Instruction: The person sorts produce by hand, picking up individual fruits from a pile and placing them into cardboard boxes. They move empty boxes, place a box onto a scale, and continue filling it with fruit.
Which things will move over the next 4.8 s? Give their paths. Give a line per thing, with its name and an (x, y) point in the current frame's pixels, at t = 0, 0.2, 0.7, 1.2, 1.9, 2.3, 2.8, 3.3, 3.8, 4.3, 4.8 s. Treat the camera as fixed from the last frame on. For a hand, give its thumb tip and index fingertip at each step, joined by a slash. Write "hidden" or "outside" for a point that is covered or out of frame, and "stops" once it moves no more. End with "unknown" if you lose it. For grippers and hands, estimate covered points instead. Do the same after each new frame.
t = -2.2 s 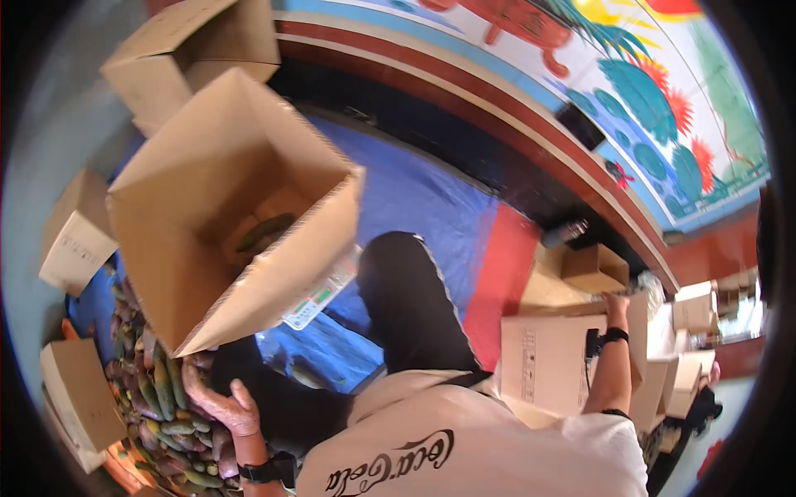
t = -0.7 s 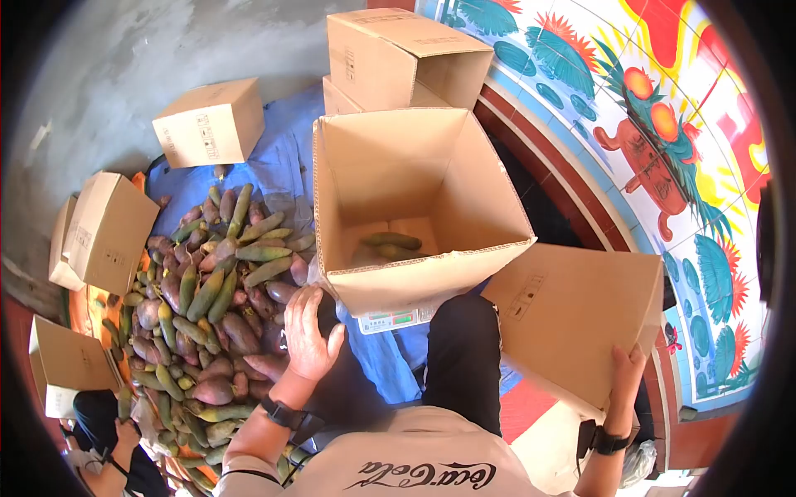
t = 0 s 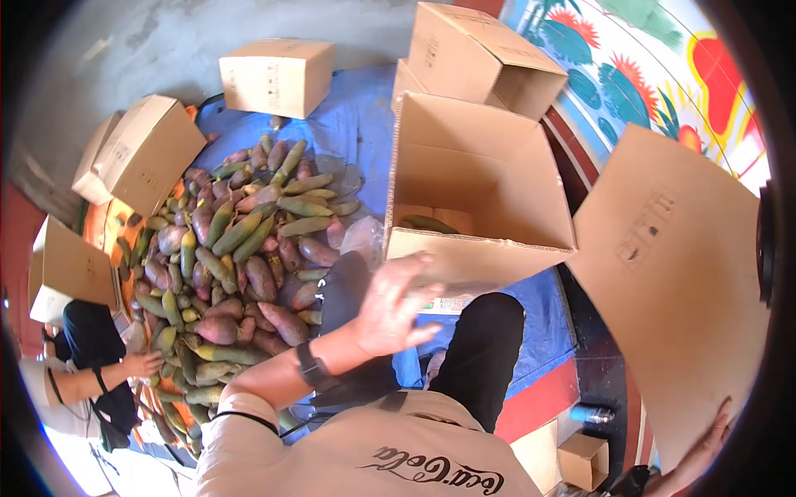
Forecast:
empty cardboard box: (672, 280) (676, 228) (519, 49) (282, 73) (316, 120) (302, 99) (354, 60) (388, 77) (360, 126) stops
left hand: (442, 328)/(436, 281) (484, 330)/(489, 274) (544, 209)/(394, 64) (261, 160)/(304, 140) (287, 191)/(285, 189) (269, 155)/(273, 157) (326, 99)/(324, 104) (352, 130)/(348, 112) (336, 190)/(338, 190) (298, 280)/(304, 279) (286, 319)/(287, 320)

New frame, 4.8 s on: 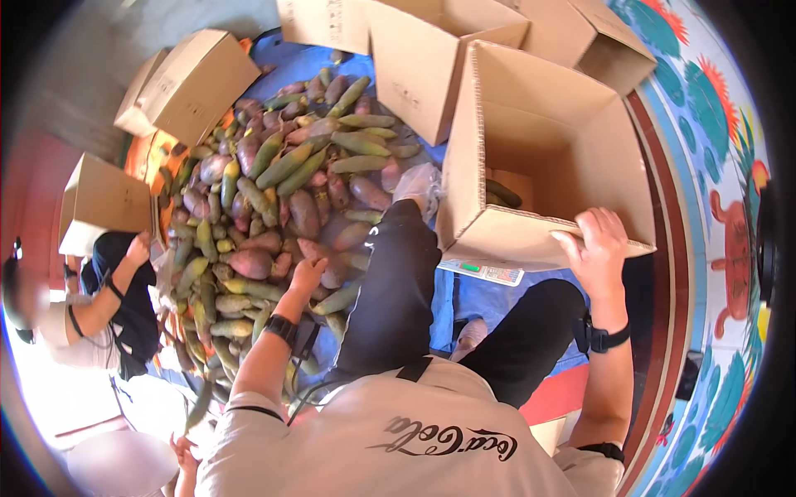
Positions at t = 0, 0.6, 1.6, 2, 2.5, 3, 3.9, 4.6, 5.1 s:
long green fruit with yellow tip: (255, 290) (255, 290) (255, 290) (253, 259) (392, 163) (451, 147) hidden hidden hidden
left hand: (324, 260)/(325, 261) (326, 295)/(321, 295) (285, 300)/(283, 294) (270, 273)/(256, 260) (290, 161)/(264, 144) (309, 141)/(284, 122) (535, 190)/(536, 180) (527, 192)/(538, 166) (344, 211)/(337, 188)
right hand: (556, 234)/(582, 230) (562, 240)/(578, 220) (561, 297)/(567, 275) (555, 295)/(562, 275) (553, 299)/(565, 280) (556, 303)/(568, 286) (553, 304)/(563, 291) (563, 312)/(569, 312) (564, 307)/(573, 296)

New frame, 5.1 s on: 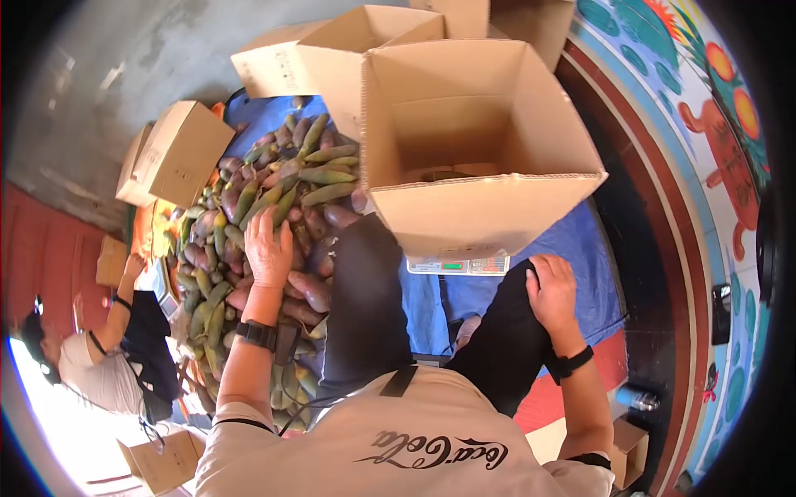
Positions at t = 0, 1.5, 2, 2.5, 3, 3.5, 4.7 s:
empty cardboard box: hidden outside outside outside outside outside (638, 301)
left hand: (286, 226)/(276, 209) (336, 267)/(330, 257) (311, 265)/(308, 254) (297, 190)/(275, 180) (319, 186)/(298, 167) (326, 193)/(299, 168) (368, 211)/(342, 174)
right hand: (532, 274)/(536, 259) outside outside outside outside outside (609, 293)/(620, 285)

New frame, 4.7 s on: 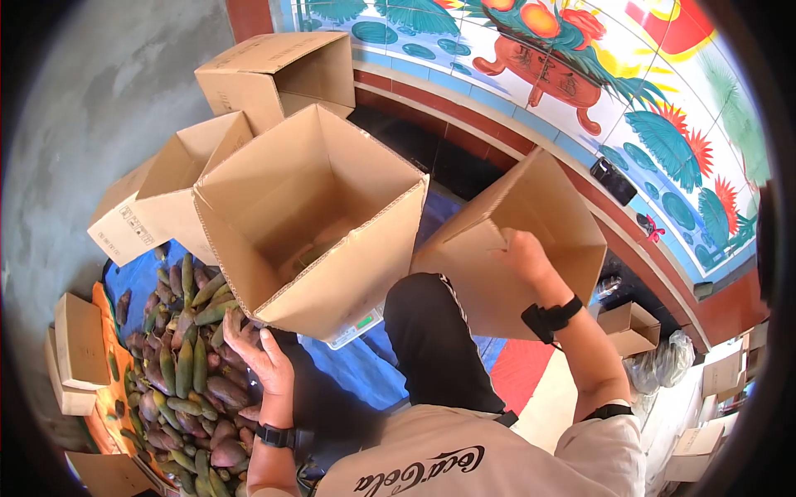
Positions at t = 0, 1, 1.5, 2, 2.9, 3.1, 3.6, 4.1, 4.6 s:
empty cardboard box: (516, 248) (558, 269) (601, 108) outside (287, 8) stops
left hand: (262, 329)/(225, 312) (277, 322)/(239, 305) (281, 321)/(240, 301) (292, 324)/(246, 303) (297, 329)/(254, 301) (295, 326)/(251, 299) (294, 316)/(246, 295) (288, 330)/(235, 312) (292, 319)/(238, 303)
right hand: (497, 254)/(502, 240) (621, 308)/(620, 288) (726, 230)/(726, 206) outside (313, 40)/(317, 32) (307, 70)/(311, 65) (382, 167)/(376, 150) (440, 220)/(441, 202) (446, 231)/(443, 223)

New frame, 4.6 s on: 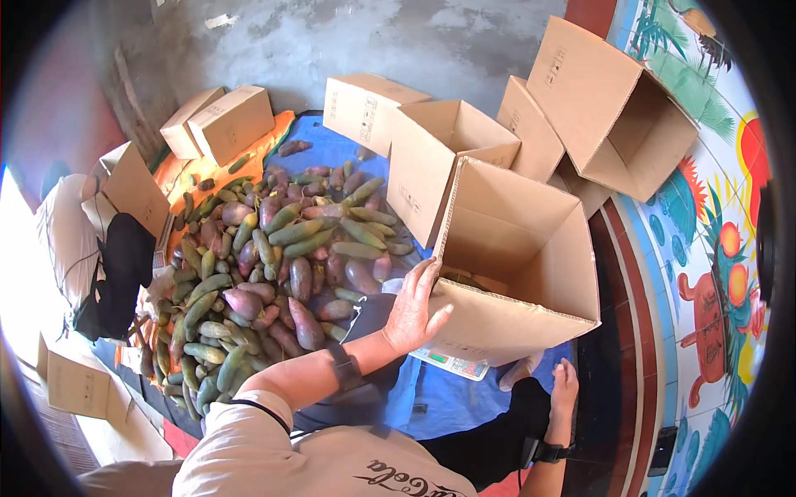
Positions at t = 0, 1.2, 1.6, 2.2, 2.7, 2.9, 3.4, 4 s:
left hand: (450, 308)/(435, 260) (444, 308)/(427, 259) (412, 278)/(394, 244) (438, 294)/(428, 256) (429, 288)/(418, 254) (429, 288)/(417, 254) (435, 290)/(423, 257) (436, 290)/(423, 257)

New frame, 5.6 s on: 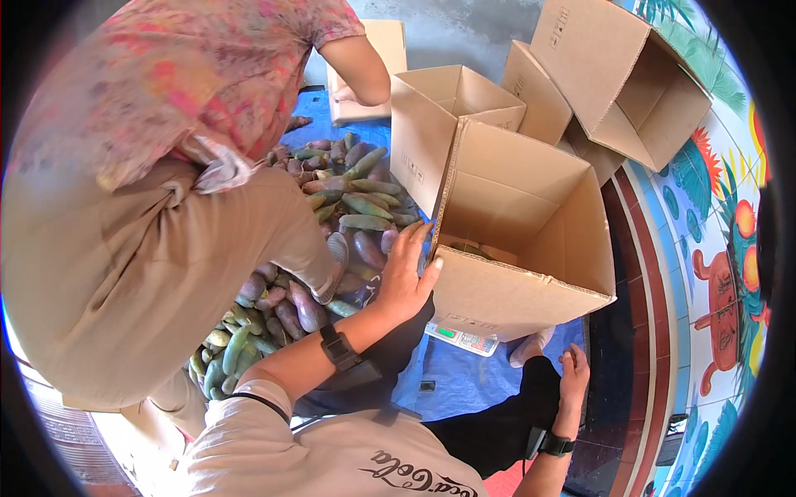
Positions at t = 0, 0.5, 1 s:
left hand: (441, 261)/(428, 223) (439, 257)/(425, 222) (402, 214)/(393, 192)

